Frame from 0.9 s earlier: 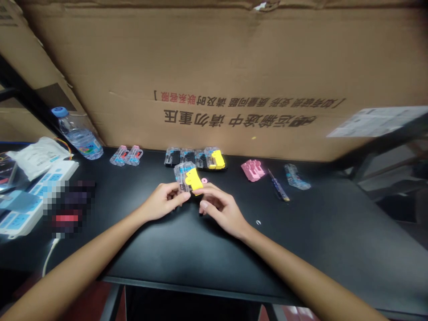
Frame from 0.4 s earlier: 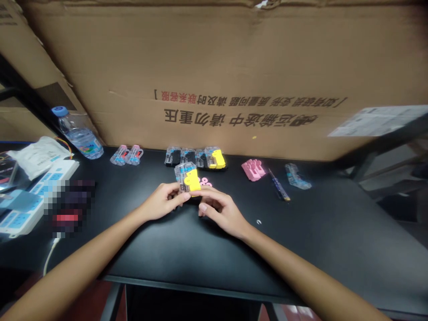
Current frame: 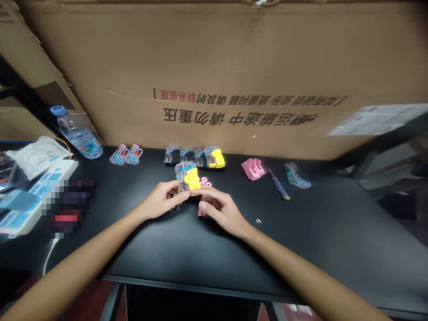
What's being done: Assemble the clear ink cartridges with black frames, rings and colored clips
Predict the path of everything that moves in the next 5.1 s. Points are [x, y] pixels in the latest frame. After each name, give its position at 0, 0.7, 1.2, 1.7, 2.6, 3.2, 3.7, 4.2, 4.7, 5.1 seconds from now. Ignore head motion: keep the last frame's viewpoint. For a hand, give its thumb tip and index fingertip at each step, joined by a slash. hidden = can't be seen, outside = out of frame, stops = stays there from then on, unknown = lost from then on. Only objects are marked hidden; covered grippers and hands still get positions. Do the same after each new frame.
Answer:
clear cartridge with yellow clip: [188, 177] [192, 179] [190, 182] [190, 181] [192, 169] [198, 157] stops
clear cartridge with pink tip: [134, 154] [134, 154] [134, 154] [134, 154] [134, 154] [134, 154] [134, 153] [148, 160] [159, 182] [169, 189]
pink plastic clip: [249, 170] [249, 170] [249, 170] [249, 170] [249, 170] [249, 170] [249, 170] [249, 170] [245, 172] [204, 193]
left hand: [191, 194]/[187, 197] [189, 191]/[183, 196] [193, 198]/[189, 199] [193, 195]/[189, 196] [185, 181]/[188, 192] [187, 184]/[188, 197] [150, 167]/[144, 152] [158, 174]/[148, 158] [162, 176]/[158, 180] [190, 198]/[185, 180]
right hand: [198, 203]/[190, 197] [204, 189]/[208, 179] [198, 193]/[202, 183] [196, 194]/[202, 187] [203, 187]/[196, 180] [204, 177]/[198, 169] [204, 184]/[198, 180] [241, 166]/[234, 166] [243, 170]/[248, 175] [207, 188]/[210, 196]

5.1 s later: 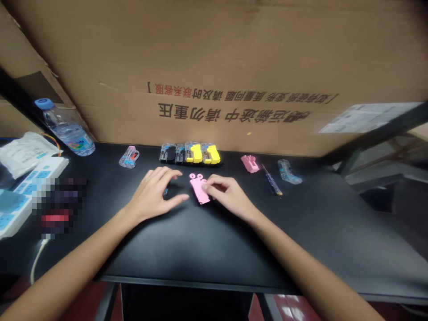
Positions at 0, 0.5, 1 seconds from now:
clear cartridge with pink tip: [165, 186] [162, 173] [162, 173]
pink plastic clip: [200, 190] [188, 195] [186, 195]
small pink ring: [204, 182] [204, 182] [202, 193]
left hand: [185, 195]/[181, 177] [188, 207]/[189, 185] [187, 207]/[188, 184]
right hand: [202, 185]/[206, 193] [205, 183]/[202, 181] [203, 193]/[201, 195]

